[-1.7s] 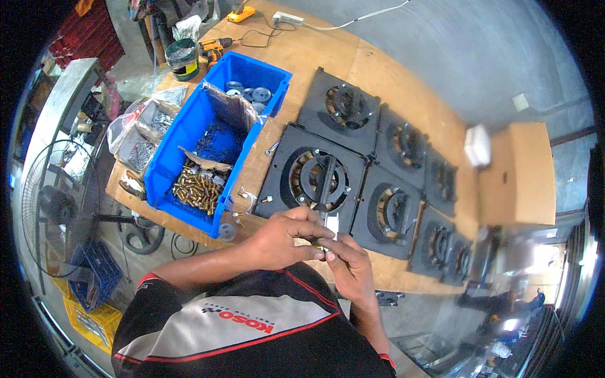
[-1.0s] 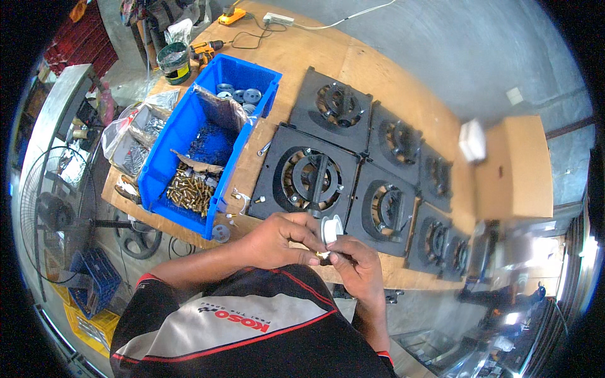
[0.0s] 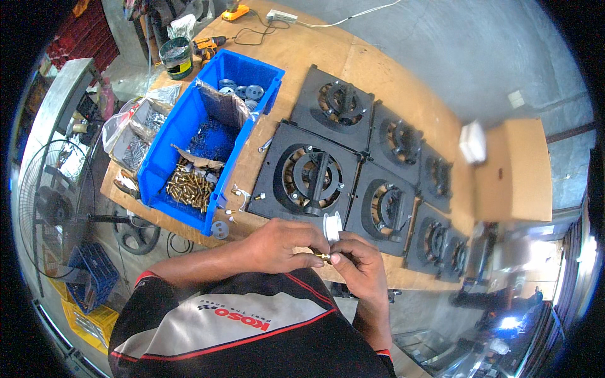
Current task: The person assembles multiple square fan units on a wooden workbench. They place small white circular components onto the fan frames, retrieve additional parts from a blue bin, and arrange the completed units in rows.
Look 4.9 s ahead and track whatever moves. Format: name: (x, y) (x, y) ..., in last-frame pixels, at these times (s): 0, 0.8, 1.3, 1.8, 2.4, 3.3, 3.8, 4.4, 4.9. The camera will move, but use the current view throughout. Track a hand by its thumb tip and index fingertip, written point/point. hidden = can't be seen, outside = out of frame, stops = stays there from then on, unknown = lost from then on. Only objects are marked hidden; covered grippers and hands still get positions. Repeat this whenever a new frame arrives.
white thread seal tape spool: (332, 227) (331, 221) (339, 230) (335, 239) (333, 238) hidden hidden hidden hidden
small brass fitting: (324, 256) (336, 248) (327, 248) (319, 240) (322, 247) (326, 233) stops
left hand: (319, 267)/(322, 249) (323, 258)/(338, 253) (321, 254)/(327, 241) (317, 248)/(318, 237) (320, 254)/(326, 237) (323, 234)/(327, 224) (321, 238)/(325, 230) (318, 243)/(324, 234) (319, 238)/(324, 229)
right hand: (332, 256)/(329, 251) (335, 257)/(336, 244) (326, 252)/(329, 231) (326, 250)/(331, 229) (326, 255)/(325, 241) (324, 243)/(322, 236) (325, 241)/(320, 241) (324, 244)/(321, 238) (325, 242)/(320, 233)

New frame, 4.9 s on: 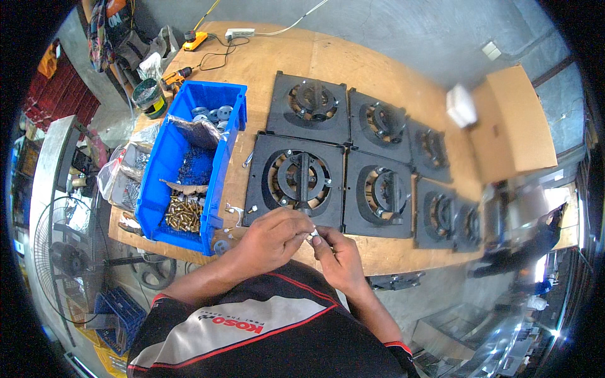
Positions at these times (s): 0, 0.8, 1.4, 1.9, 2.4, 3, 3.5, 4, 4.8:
white thread seal tape spool: hidden (319, 257) (324, 254) (317, 230) (319, 222) (326, 224) (316, 227) (317, 242) (316, 244)
small brass fitting: (311, 234) (310, 235) hidden hidden (308, 248) (309, 256) (304, 239) (298, 213) (307, 217)
left hand: (306, 237)/(307, 228) (303, 235)/(320, 216) (306, 244)/(329, 206) (298, 246)/(303, 172) (298, 252)/(295, 172) (301, 254)/(303, 266) (296, 239)/(298, 248) (292, 217)/(295, 222) (302, 225)/(298, 218)
right hand: (314, 240)/(310, 232) (318, 275)/(318, 235) (326, 279)/(328, 226) (330, 260)/(321, 200) (310, 256)/(302, 233) (308, 261)/(306, 243) (312, 251)/(311, 239) (314, 247)/(309, 236) (317, 251)/(316, 224)

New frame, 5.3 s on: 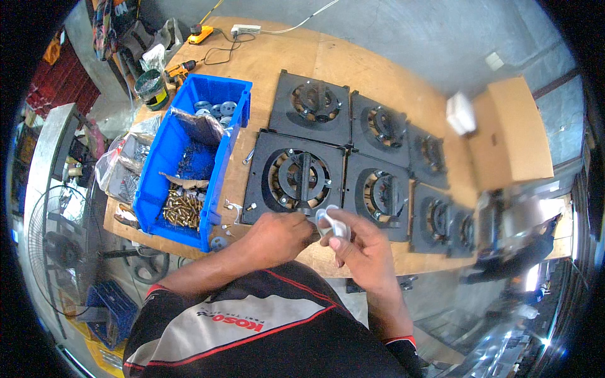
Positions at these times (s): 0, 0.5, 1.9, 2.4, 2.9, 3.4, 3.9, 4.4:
white thread seal tape spool: (333, 227) (326, 216) (316, 241) (321, 223) (315, 220) (316, 219) (314, 228) (300, 236)
small brass fitting: (314, 228) (321, 240) (308, 218) (309, 231) (310, 244) (301, 245) (297, 252) (289, 253)
left hand: (310, 240)/(306, 234) (313, 249)/(310, 240) (304, 224)/(301, 219) (310, 244)/(305, 236) (304, 246)/(300, 245) (295, 245)/(290, 254) (290, 252)/(290, 260) (285, 259)/(284, 257)
right hand: (329, 242)/(327, 212) (325, 224)/(319, 198) (314, 257)/(316, 218) (320, 239)/(317, 199) (313, 253)/(304, 213) (304, 253)/(301, 234) (300, 258)/(303, 246) (292, 260)/(295, 252)

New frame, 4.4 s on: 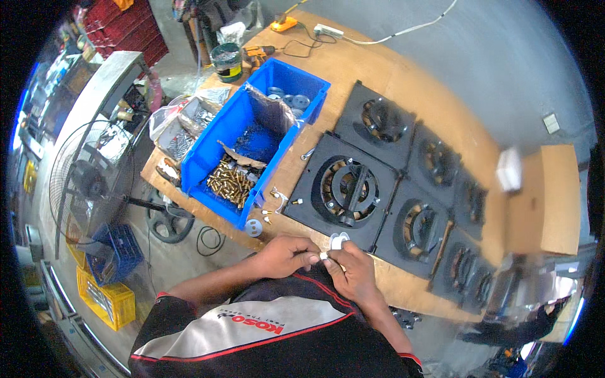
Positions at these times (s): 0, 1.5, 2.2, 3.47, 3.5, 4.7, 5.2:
white thread seal tape spool: (338, 242) (345, 263) hidden hidden hidden (360, 248) (375, 252)
small brass fitting: (322, 255) (277, 198) (299, 211) stops
left hand: (317, 260)/(316, 258) (273, 201)/(269, 195) (227, 195)/(222, 189) (227, 181)/(228, 174) (227, 181)/(228, 174) (357, 280)/(356, 253) (368, 279)/(372, 262)
right hand: (324, 263)/(328, 256) (345, 264)/(340, 260) (349, 266)/(345, 263) (353, 262)/(350, 258) (353, 263)/(350, 258) (361, 262)/(352, 258) (369, 274)/(361, 270)

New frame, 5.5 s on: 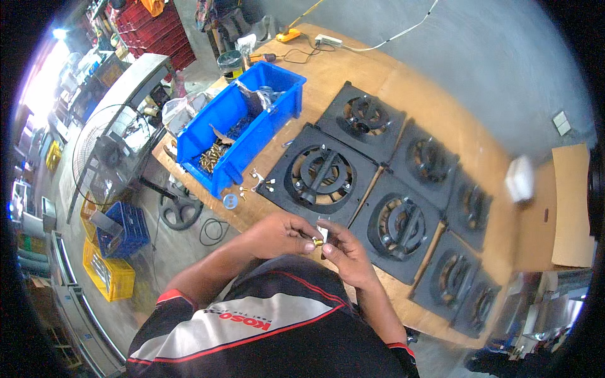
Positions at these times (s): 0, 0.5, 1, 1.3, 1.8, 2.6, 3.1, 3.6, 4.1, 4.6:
white thread seal tape spool: (322, 232) (330, 222) (333, 226) (332, 228) (331, 227) (325, 241) (331, 241) (340, 233) (339, 211) (330, 214)
small brass fitting: (318, 242) (320, 246) (320, 254) (320, 254) (322, 250) (318, 223) (323, 220) (324, 227) (325, 235) (326, 243)
left hand: (312, 247)/(320, 238) (313, 252)/(321, 240) (311, 259)/(317, 237) (314, 261)/(320, 242) (312, 255)/(318, 245) (312, 228)/(316, 218) (318, 224)/(323, 214) (316, 234)/(319, 228) (319, 245)/(321, 238) (319, 248)/(319, 241)
right hand: (318, 248)/(314, 229) (322, 246)/(319, 232) (325, 252)/(323, 247) (325, 254)/(321, 248) (323, 251)/(318, 242) (316, 255)/(326, 221) (323, 263)/(331, 221) (332, 254)/(342, 210) (328, 235)/(342, 185) (331, 240)/(336, 187)

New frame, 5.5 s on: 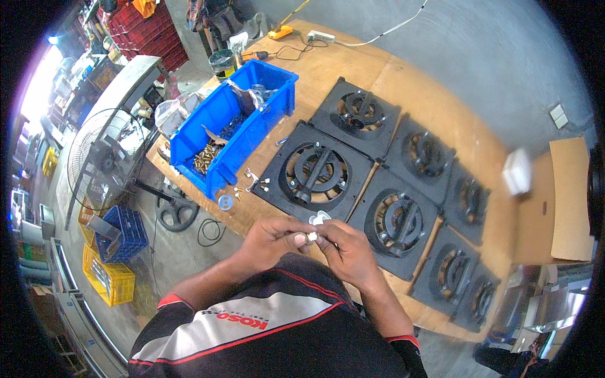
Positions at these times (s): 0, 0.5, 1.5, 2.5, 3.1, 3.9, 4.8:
white thread seal tape spool: (320, 219) (322, 218) (318, 222) (317, 237) (323, 231) (301, 198) (295, 186)
small brass fitting: (311, 236) (307, 225) (319, 229) (305, 217) (308, 221) (299, 225) (275, 185)
left hand: (304, 239)/(314, 231) (297, 226)/(308, 220) (316, 235)/(316, 244) (303, 226)/(295, 221) (306, 229)/(297, 224) (288, 230)/(286, 222) (270, 185)/(271, 190)
right hand: (317, 240)/(313, 228) (314, 237)/(316, 233) (323, 230)/(321, 229) (313, 243)/(312, 228) (314, 239)/(318, 209) (299, 202)/(306, 174) (274, 194)/(278, 188)

